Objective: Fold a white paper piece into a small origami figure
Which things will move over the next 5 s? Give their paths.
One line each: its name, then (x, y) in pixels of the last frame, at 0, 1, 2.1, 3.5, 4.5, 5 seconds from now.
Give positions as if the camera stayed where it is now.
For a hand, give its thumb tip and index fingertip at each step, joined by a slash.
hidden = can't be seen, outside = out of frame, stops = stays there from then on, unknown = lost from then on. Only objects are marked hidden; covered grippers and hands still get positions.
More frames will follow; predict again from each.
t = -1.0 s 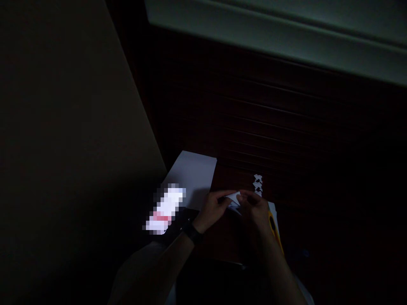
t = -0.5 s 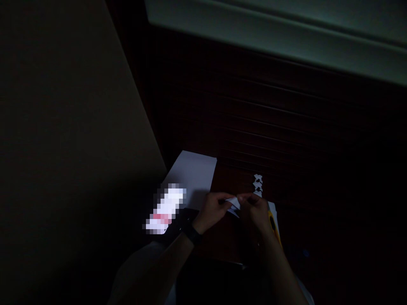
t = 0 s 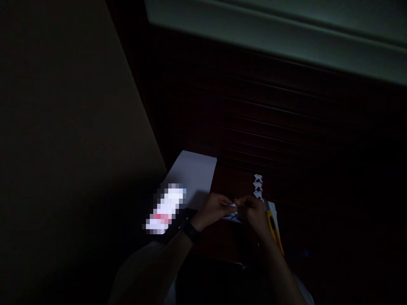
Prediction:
left hand: (236, 207)/(235, 207) (232, 199)/(231, 202) (231, 198)/(229, 206) (236, 209)/(232, 206) (235, 201)/(234, 205) (233, 201)/(231, 202)

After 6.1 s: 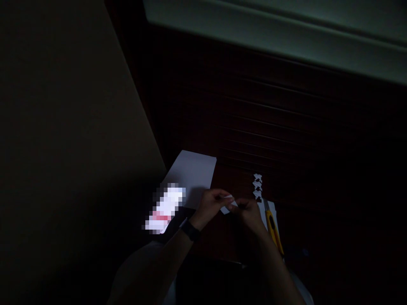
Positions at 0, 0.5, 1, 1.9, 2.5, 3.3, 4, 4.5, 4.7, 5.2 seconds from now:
small white folded paper: (229, 205) (231, 207) (232, 207) (230, 223) (231, 246) (235, 276) (239, 289) (225, 294) (222, 304) (219, 294)
left hand: (233, 199)/(233, 197) (235, 201)/(235, 202) (236, 201)/(237, 201) (231, 217)/(230, 223) (233, 242)/(228, 249) (241, 270)/(234, 275) (249, 291)/(244, 283) (226, 286)/(228, 270) (224, 299)/(226, 272) (215, 302)/(218, 275)
right hand: (230, 205)/(231, 208) (228, 207)/(226, 206) (231, 206)/(229, 204) (240, 209)/(235, 221) (244, 229)/(236, 236) (244, 236)/(242, 233) (253, 247)/(247, 232) (242, 282)/(232, 277) (237, 297)/(228, 290) (234, 304)/(235, 273)

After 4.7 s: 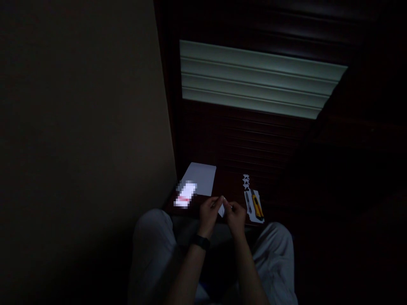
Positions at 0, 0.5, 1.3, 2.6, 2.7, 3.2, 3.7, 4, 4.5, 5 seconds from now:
small white folded paper: (222, 208) (220, 206) (223, 204) (221, 214) (220, 214) (221, 219) (223, 218) (224, 217) (223, 215) (222, 214)
left hand: (222, 200)/(223, 199) (219, 204)/(220, 203) (222, 207)/(223, 197) (219, 207)/(221, 203) (220, 208)/(222, 204) (223, 211)/(224, 208) stops
right hand: (227, 202)/(225, 208) (227, 206)/(227, 201) (229, 208)/(232, 202) (229, 215)/(228, 206) (229, 218)/(227, 210) (227, 222)/(226, 218) (231, 212)/(229, 212) (231, 212)/(230, 211) (231, 209)/(230, 210) (230, 208)/(231, 205)

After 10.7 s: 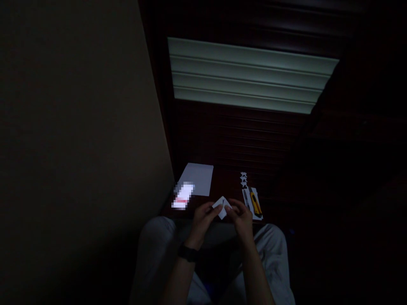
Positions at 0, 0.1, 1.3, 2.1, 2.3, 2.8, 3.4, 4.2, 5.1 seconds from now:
right hand: (230, 208)/(230, 200) (230, 206)/(230, 199) (227, 212)/(226, 209) (227, 214)/(225, 211) (226, 214)/(224, 211) (229, 209)/(226, 206) (231, 205)/(228, 204) (225, 210)/(222, 205) (226, 209)/(225, 202)

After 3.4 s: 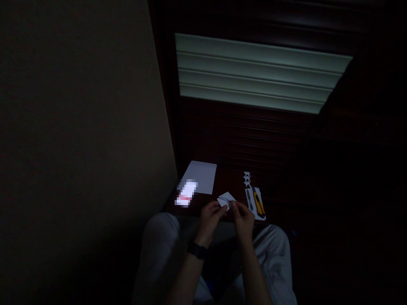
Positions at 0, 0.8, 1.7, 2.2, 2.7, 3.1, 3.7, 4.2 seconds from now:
right hand: (235, 204)/(231, 203) (228, 209)/(225, 204) (229, 208)/(228, 201) (230, 208)/(229, 201) (230, 209)/(229, 202) (232, 208)/(232, 202) (233, 208)/(232, 203) (241, 205)/(240, 200)

